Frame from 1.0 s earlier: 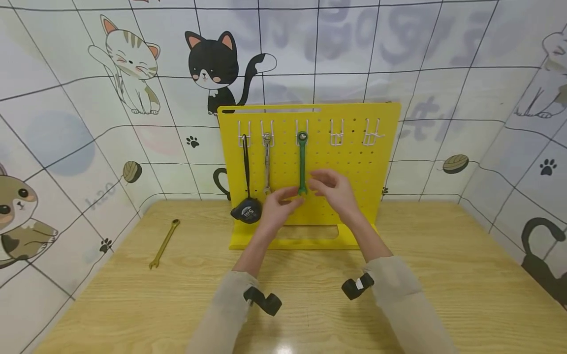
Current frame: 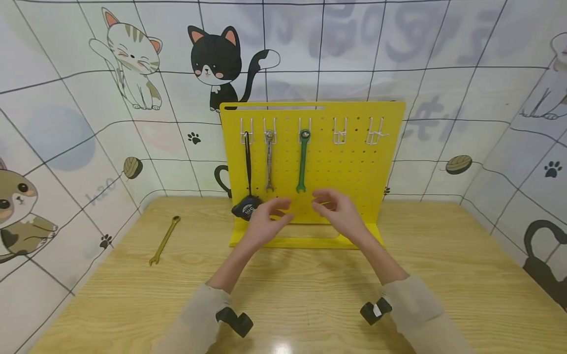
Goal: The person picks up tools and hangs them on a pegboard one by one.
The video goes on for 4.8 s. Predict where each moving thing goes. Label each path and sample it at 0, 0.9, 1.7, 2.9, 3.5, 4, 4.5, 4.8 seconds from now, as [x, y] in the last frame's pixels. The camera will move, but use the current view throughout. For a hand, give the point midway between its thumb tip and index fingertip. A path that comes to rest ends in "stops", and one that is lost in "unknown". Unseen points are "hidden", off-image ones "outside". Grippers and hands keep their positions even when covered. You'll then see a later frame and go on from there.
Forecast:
gold combination wrench: [165, 240] [165, 240] [165, 240] [165, 239] [170, 245] [178, 248] [189, 251] [195, 254]
left hand: [296, 209] [250, 224] [201, 236] [158, 256] [168, 269] [177, 268] [191, 274] [194, 278]
right hand: [316, 200] [299, 210] [273, 220] [244, 228] [227, 237] [212, 246] [203, 251] [200, 254]

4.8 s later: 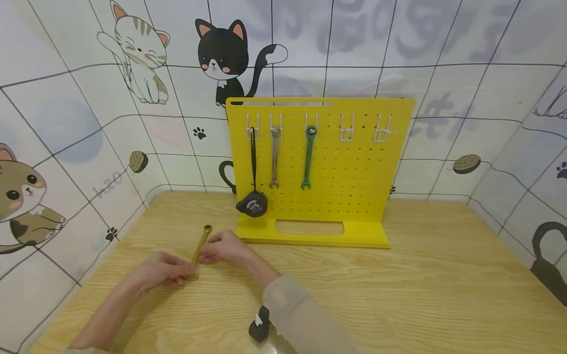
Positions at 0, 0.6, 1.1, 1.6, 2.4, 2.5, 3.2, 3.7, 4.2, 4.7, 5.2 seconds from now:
gold combination wrench: [200, 248] [205, 247] [211, 239] [222, 228] [255, 212] [260, 210] [294, 196] [318, 187] [339, 176] [350, 163] [346, 163]
left hand: [199, 272] [206, 276] [210, 273] [227, 261] [259, 244] [264, 243] [295, 232] [316, 221] [337, 210] [351, 198] [349, 196]
right hand: [204, 248] [204, 251] [211, 239] [223, 227] [256, 213] [261, 211] [295, 200] [319, 190] [338, 179] [351, 165] [347, 165]

